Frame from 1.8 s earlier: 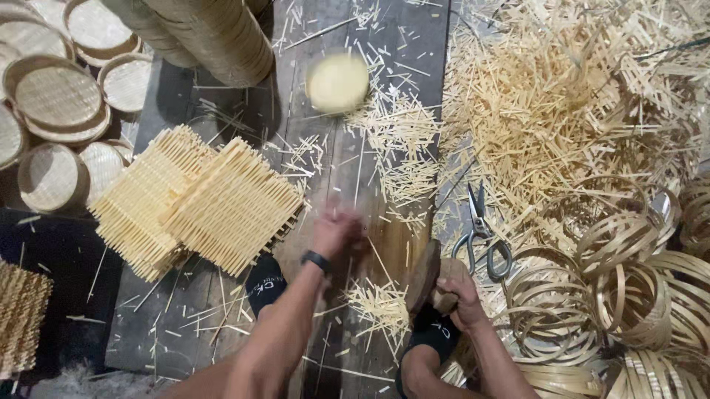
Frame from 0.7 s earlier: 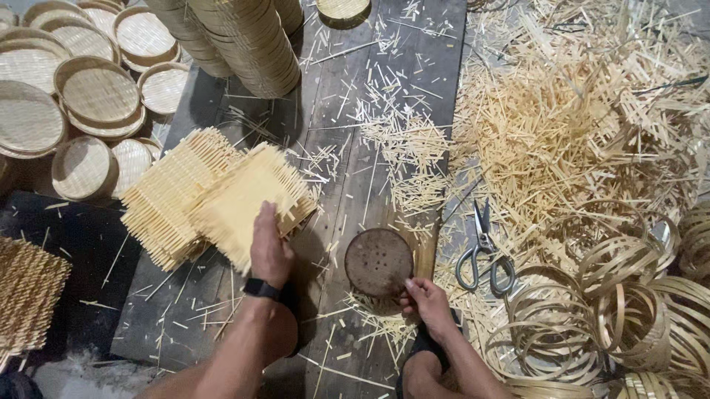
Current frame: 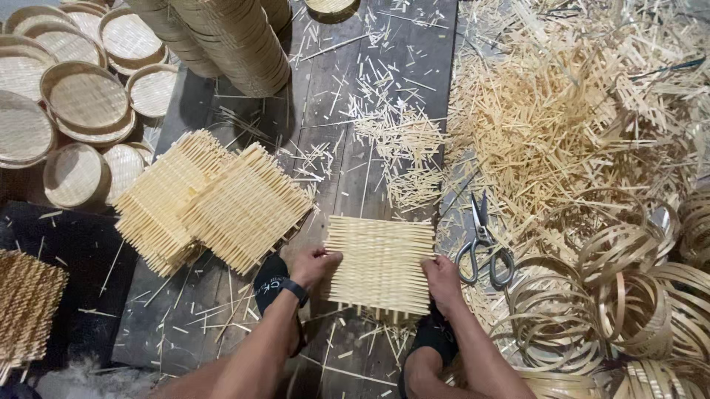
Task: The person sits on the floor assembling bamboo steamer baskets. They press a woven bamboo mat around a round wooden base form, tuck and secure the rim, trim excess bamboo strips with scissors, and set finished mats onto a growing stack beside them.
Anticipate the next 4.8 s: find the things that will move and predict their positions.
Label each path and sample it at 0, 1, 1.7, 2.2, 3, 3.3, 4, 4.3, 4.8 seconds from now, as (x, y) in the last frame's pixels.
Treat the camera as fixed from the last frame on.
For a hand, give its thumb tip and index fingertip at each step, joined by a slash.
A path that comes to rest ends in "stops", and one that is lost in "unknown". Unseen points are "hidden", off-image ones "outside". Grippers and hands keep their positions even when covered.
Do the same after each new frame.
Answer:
woven bamboo mat: (379, 264) (374, 250) (384, 254) (373, 270) stops
thin bamboo rim ring: hidden hidden (708, 303) (500, 274) (420, 351) (395, 251) (392, 260) (385, 251) (379, 258)
left hand: (342, 256)/(331, 253) (363, 289)/(380, 260) (381, 273)/(370, 231) (442, 216)/(470, 219) (392, 222)/(390, 273) (354, 204)/(365, 224) (346, 215)/(347, 228) (347, 237)/(346, 232) (346, 250)/(343, 242)
right hand: (419, 256)/(418, 262) (397, 261)/(414, 249) (685, 331)/(685, 326) (576, 293)/(565, 284) (393, 275)/(405, 276) (426, 230)/(419, 228) (432, 238)/(426, 245) (418, 250)/(425, 242) (413, 253)/(419, 246)

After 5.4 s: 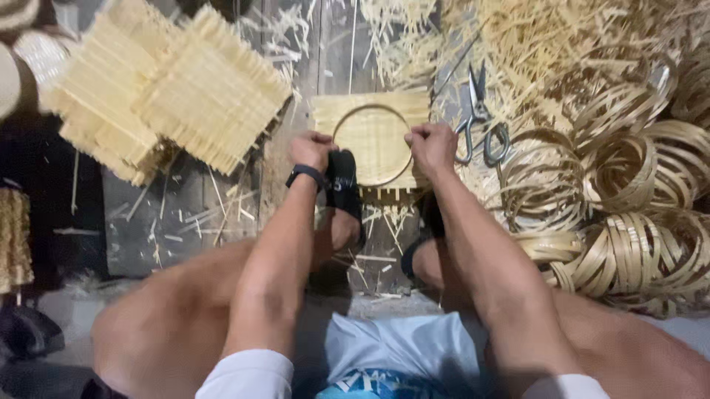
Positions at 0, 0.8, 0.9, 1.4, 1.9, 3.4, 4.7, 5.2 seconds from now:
round wooden base form: hidden hidden hidden hidden hidden (373, 134) (390, 145) (392, 146)
woven bamboo mat: (372, 141) (397, 117) (398, 115) (382, 138) (379, 140) (387, 115) (405, 127) (406, 127)
metal scissors: (479, 117) (479, 117) (479, 117) (479, 117) (479, 117) (461, 162) (433, 145) (438, 146)
left hand: (337, 142)/(330, 135) (369, 105)/(369, 101) (367, 110)/(368, 106) (368, 107)/(365, 117) (378, 120)/(367, 109) (384, 164)/(391, 125) (391, 175)/(395, 117) (397, 170)/(385, 114)
right hand: (405, 132)/(413, 125) (350, 190)/(354, 146) (350, 195)/(354, 153) (377, 100)/(382, 127) (424, 97)/(433, 105) (440, 189)/(452, 191) (456, 161)/(466, 150) (466, 141)/(464, 147)

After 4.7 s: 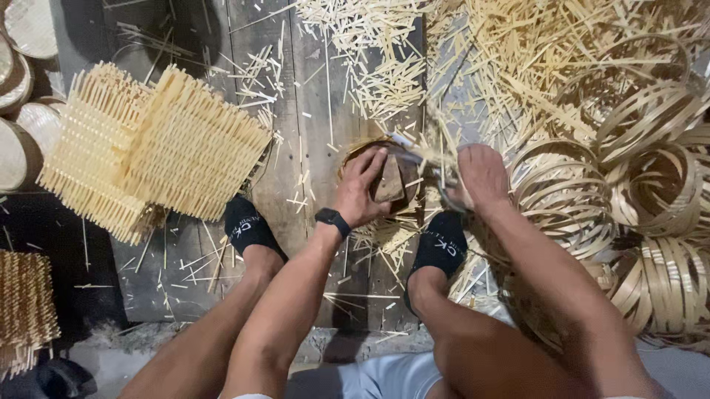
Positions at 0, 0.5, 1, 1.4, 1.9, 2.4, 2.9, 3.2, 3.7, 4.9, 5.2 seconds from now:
round wooden base form: (383, 177) (384, 179) (380, 180) (376, 180) (382, 186) (382, 185) (377, 182) (381, 187) (376, 185) (383, 195) (376, 184)
woven bamboo mat: (383, 177) (382, 179) (376, 179) (374, 181) (378, 183) (378, 185) (375, 182) (377, 186) (375, 184) (385, 202) (381, 191)
metal scissors: (435, 164) (440, 165) (442, 163) (445, 168) (438, 164) (436, 164) (437, 165) (433, 161) (486, 127) (487, 136) (487, 136)
left hand: (387, 207)/(384, 148) (394, 202)/(373, 147) (382, 204)/(380, 150) (393, 208)/(372, 154) (383, 214)/(392, 160) (386, 206)/(375, 153) (382, 206)/(382, 156) (395, 211)/(397, 164) (369, 146)/(353, 134) (355, 179)/(351, 182) (358, 203)/(359, 202)
right hand: (462, 180)/(473, 167) (471, 158)/(470, 163) (459, 169)/(465, 167) (459, 174)/(468, 174) (455, 174)/(463, 158) (464, 175)/(467, 165) (459, 174)/(464, 171) (455, 169)/(459, 158) (456, 164)/(497, 142) (414, 186)/(417, 190) (405, 200)/(409, 205)

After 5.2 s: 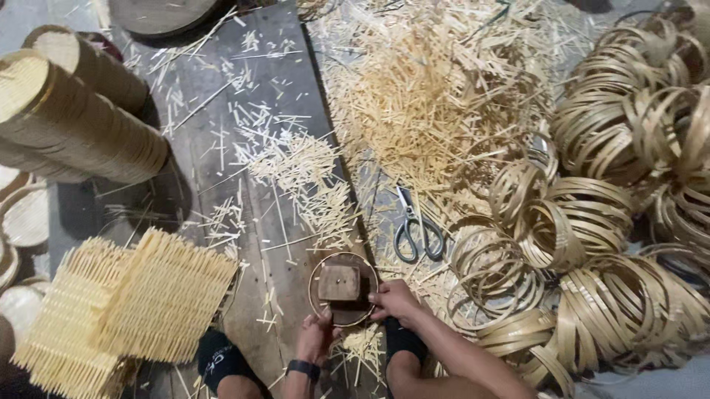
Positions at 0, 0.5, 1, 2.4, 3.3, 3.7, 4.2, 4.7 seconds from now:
woven bamboo mat: (343, 290) (336, 291) (314, 286) (211, 105) stops
woven bamboo mat: (166, 296) (166, 296) (166, 296) (166, 296) (172, 289) (134, 291) (330, 290) (323, 289)
left hand: (328, 309)/(330, 307) (326, 312)/(324, 308) (312, 300)/(306, 291) (298, 280)/(288, 272) (179, 316)/(140, 319) (101, 312)/(99, 320) (295, 279)/(275, 269) (293, 306)/(289, 301)
right hand: (367, 294)/(372, 298) (358, 300)/(361, 306) (355, 291)/(365, 271) (361, 289)/(360, 292) (374, 292)/(375, 306) (375, 287)/(375, 298) (365, 277)/(368, 268) (357, 278)/(361, 268)

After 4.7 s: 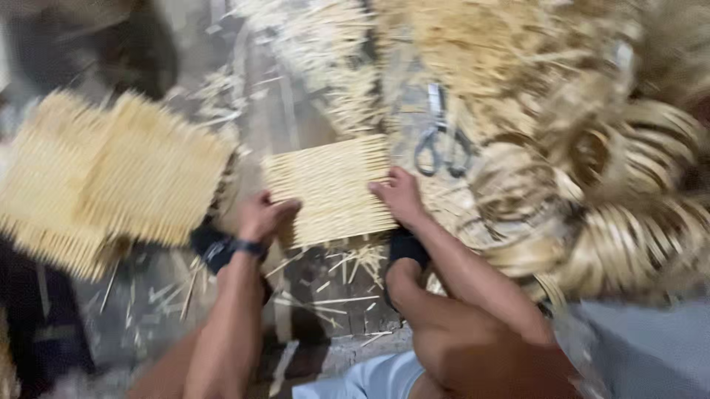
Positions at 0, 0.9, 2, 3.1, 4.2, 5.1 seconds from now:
thin bamboo rim ring: hidden hidden (546, 166) (412, 283) (341, 173) (338, 185)
left hand: (296, 203)/(290, 198) (240, 175)/(219, 163) (262, 172)/(241, 154) (331, 152)/(343, 214) (284, 157)/(290, 154) (299, 179)/(293, 175)
right hand: (368, 184)/(373, 175) (643, 174)/(671, 173) (548, 196)/(564, 198) (365, 226)/(378, 226) (384, 162)/(388, 150) (370, 169)/(375, 163)

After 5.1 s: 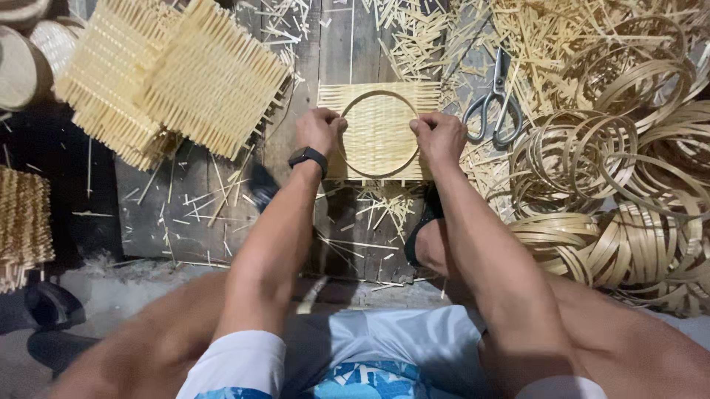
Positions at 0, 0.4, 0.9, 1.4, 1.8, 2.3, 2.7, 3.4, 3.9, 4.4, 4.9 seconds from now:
round wooden base form: hidden hidden hidden hidden hidden hidden (374, 131) (386, 131) (380, 128) (389, 133) (392, 138)
metal scissors: (496, 102) (496, 102) (496, 102) (496, 102) (496, 102) (496, 102) (496, 102) (488, 133) (434, 142) (449, 137) (442, 129)
woven bamboo mat: (378, 130) (378, 130) (378, 130) (395, 120) (385, 130) (383, 135) (385, 141) (385, 127) (379, 123) (386, 125) (391, 128)
left hand: (343, 120)/(337, 116) (344, 118)/(340, 118) (342, 125)/(337, 125) (377, 103)/(379, 96) (379, 99)/(380, 102) (387, 111)/(380, 100) (364, 171)/(376, 153) (392, 162)/(391, 99) (393, 145)/(366, 101) (397, 153)/(377, 107) (390, 162)/(401, 112)
right hand: (414, 124)/(420, 119) (415, 127)/(423, 122) (415, 131)/(422, 124) (360, 186)/(366, 138) (379, 129)/(398, 120) (414, 80)/(413, 92) (500, 139)/(509, 142) (461, 157)/(466, 164) (422, 168)/(429, 182) (461, 155)/(465, 143) (452, 143)/(466, 133)

